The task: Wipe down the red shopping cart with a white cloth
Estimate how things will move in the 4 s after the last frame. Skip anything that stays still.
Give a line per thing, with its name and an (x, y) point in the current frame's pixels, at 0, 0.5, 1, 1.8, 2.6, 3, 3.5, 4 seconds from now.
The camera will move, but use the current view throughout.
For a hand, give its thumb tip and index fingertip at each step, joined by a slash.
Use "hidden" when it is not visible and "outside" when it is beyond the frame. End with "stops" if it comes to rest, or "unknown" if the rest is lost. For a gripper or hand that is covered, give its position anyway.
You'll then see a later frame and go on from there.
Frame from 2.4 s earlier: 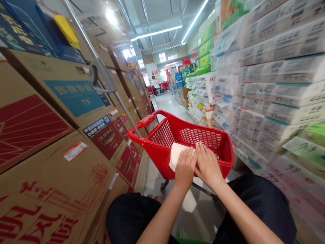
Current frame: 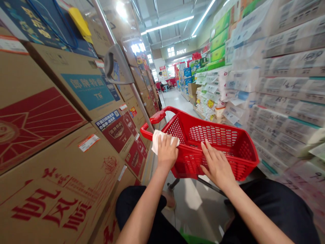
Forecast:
red shopping cart: (198, 143) (197, 143) (195, 143) (192, 141) (193, 139) (194, 139) (196, 138) (196, 137)
white cloth: (164, 142) (171, 144) (177, 145) (185, 147) (192, 155) (186, 152) (184, 151) (189, 160)
left hand: (176, 148)/(179, 139) (181, 152)/(185, 141) (183, 152)/(189, 141) (194, 156)/(198, 143) (201, 165)/(206, 151) (193, 164)/(199, 151) (186, 164)/(194, 150) (189, 174)/(198, 159)
right hand: (203, 163)/(203, 144) (202, 163)/(201, 144) (200, 166)/(198, 146) (220, 167)/(225, 148) (206, 174)/(209, 154) (213, 176)/(215, 154) (217, 176)/(214, 156) (212, 177)/(209, 156)

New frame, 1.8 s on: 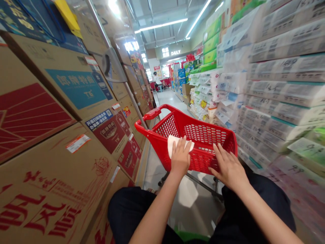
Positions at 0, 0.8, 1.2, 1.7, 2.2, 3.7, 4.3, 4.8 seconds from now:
red shopping cart: (186, 140) (187, 138) (188, 138) (189, 137) (189, 136) (191, 134) (187, 136) (182, 137)
white cloth: (179, 146) (186, 154) (180, 151) (179, 150) (183, 158) (202, 169) (210, 165) (208, 164)
left hand: (188, 155)/(192, 142) (194, 163)/(200, 149) (187, 162)/(192, 150) (180, 162)/(188, 149) (183, 172)/(192, 157) (197, 161)/(192, 146) (206, 167)/(196, 150) (202, 173)/(196, 154)
right hand: (212, 165)/(216, 146) (199, 172)/(202, 152) (206, 173)/(207, 152) (209, 173)/(206, 154) (205, 174)/(201, 154) (199, 170)/(191, 161) (211, 169)/(204, 158) (212, 167)/(206, 157)

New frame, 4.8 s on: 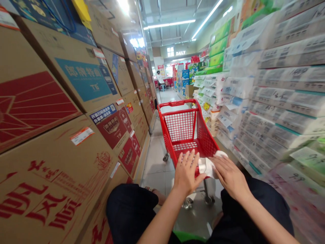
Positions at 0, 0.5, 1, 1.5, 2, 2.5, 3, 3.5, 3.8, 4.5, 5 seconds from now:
red shopping cart: (187, 137) (187, 137) (190, 139) (190, 138) (188, 139) (188, 138) (186, 139) (187, 139) (187, 138) (192, 138) (199, 138)
white cloth: (212, 165) (199, 170) (204, 166) (197, 165) (197, 165) (198, 163) (194, 158) (203, 150) (201, 154) (198, 151) (213, 145)
left hand: (206, 174)/(200, 154) (192, 170)/(189, 152) (195, 166)/(190, 148) (195, 167)/(186, 148) (183, 167)/(181, 146) (194, 169)/(186, 147) (193, 169)/(185, 149) (192, 171)/(183, 149) (196, 169)/(187, 150) (183, 165)/(184, 149) (185, 167)/(190, 151)
right hand: (215, 168)/(210, 158) (199, 179)/(187, 171) (193, 183)/(189, 169) (200, 175)/(191, 166) (183, 178)/(183, 161) (193, 177)/(184, 163) (200, 167)/(190, 153) (205, 158)/(193, 149) (200, 163)/(189, 155) (198, 160)/(187, 151) (215, 152)/(204, 143)

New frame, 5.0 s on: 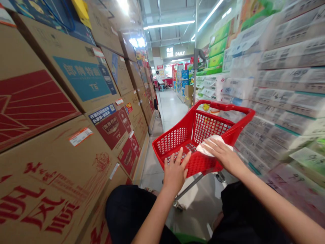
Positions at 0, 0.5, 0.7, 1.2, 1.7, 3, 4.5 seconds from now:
red shopping cart: (200, 140) (200, 139) (200, 140) (200, 140) (200, 140) (202, 140) (192, 140)
white cloth: (213, 146) (227, 136) (235, 134) (232, 136) (230, 137) (214, 147) (218, 164)
left hand: (185, 169)/(191, 153) (187, 170)/(189, 154) (187, 171)/(190, 153) (188, 172)/(192, 154) (189, 173)/(192, 153) (191, 176)/(189, 156) (187, 176)/(189, 157)
right hand: (216, 153)/(204, 145) (227, 144)/(215, 136) (228, 141)/(218, 132) (225, 143)/(215, 133) (223, 144)/(213, 134) (214, 158)/(201, 145) (211, 177)/(204, 161)

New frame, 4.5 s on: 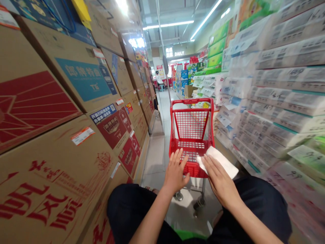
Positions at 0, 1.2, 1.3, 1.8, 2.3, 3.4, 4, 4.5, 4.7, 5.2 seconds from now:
white cloth: (217, 162) (215, 160) (204, 162) (221, 160) (208, 164) (192, 163) (187, 154) (191, 151) (181, 141) (185, 147)
left hand: (187, 174)/(189, 156) (186, 171)/(188, 151) (189, 173)/(189, 150) (196, 178)/(197, 155) (196, 172)/(197, 158) (198, 171)/(208, 163) (200, 168)/(199, 155) (191, 162)/(202, 152) (186, 152)/(192, 142) (186, 156)/(195, 148)
right hand: (210, 174)/(203, 159) (210, 170)/(204, 156) (200, 172)/(193, 158) (215, 170)/(212, 155) (199, 176)/(201, 158) (214, 172)/(209, 159) (202, 172)/(199, 163) (210, 172)/(206, 166) (214, 168)/(210, 164) (214, 169)/(209, 154)

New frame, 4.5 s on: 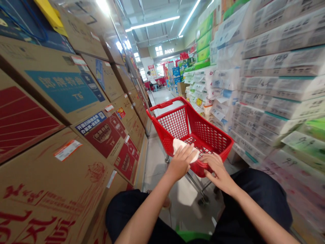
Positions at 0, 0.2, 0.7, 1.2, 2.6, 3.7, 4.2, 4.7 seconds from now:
white cloth: (185, 150) (175, 141) (179, 147) (177, 146) (176, 145) (147, 135) (154, 139) (167, 142)
left hand: (187, 162)/(196, 150) (181, 152)/(186, 141) (181, 156)/(189, 146) (182, 152)/(188, 143) (184, 152)/(189, 142) (158, 138)/(162, 132) (165, 142)/(169, 135) (176, 146)/(180, 138)
right hand: (205, 170)/(201, 164) (208, 166)/(205, 161) (209, 166)/(202, 152) (211, 164)/(200, 150) (190, 165)/(191, 147) (197, 166)/(193, 149) (196, 167)/(193, 150) (206, 166)/(208, 146)

